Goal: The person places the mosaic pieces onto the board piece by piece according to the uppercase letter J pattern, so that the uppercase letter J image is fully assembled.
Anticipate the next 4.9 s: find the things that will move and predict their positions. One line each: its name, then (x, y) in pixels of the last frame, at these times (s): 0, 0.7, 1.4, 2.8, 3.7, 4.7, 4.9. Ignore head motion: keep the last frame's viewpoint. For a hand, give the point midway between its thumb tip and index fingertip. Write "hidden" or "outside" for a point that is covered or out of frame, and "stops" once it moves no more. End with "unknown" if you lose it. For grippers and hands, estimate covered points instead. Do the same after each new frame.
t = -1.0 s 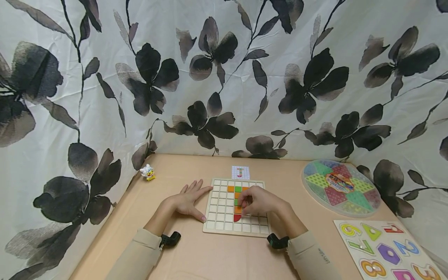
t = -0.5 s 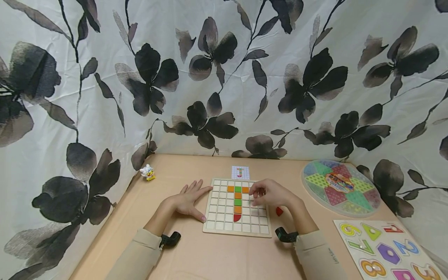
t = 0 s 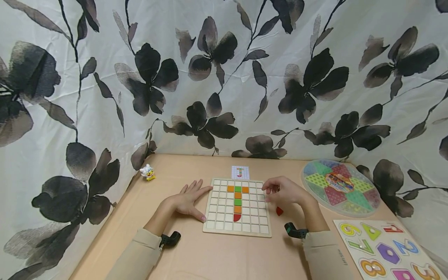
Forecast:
red quarter-circle mosaic piece: (279, 211) (279, 211) (278, 211) (276, 210) (274, 209) (258, 197) (254, 194)
right hand: (264, 196) (276, 207) (278, 211) (275, 213) (272, 210) (256, 197) (252, 195)

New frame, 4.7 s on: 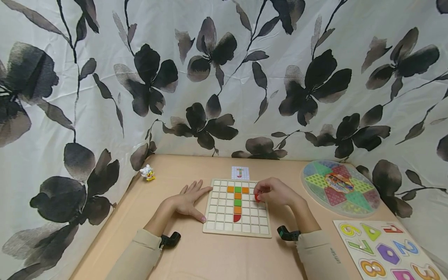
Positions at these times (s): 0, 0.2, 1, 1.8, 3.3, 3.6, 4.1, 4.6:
red quarter-circle mosaic piece: (258, 198) (254, 195) (239, 197) (231, 211) (228, 221) (228, 220) (228, 221) hidden
right hand: (255, 198) (251, 196) (236, 198) (227, 211) (225, 221) stops

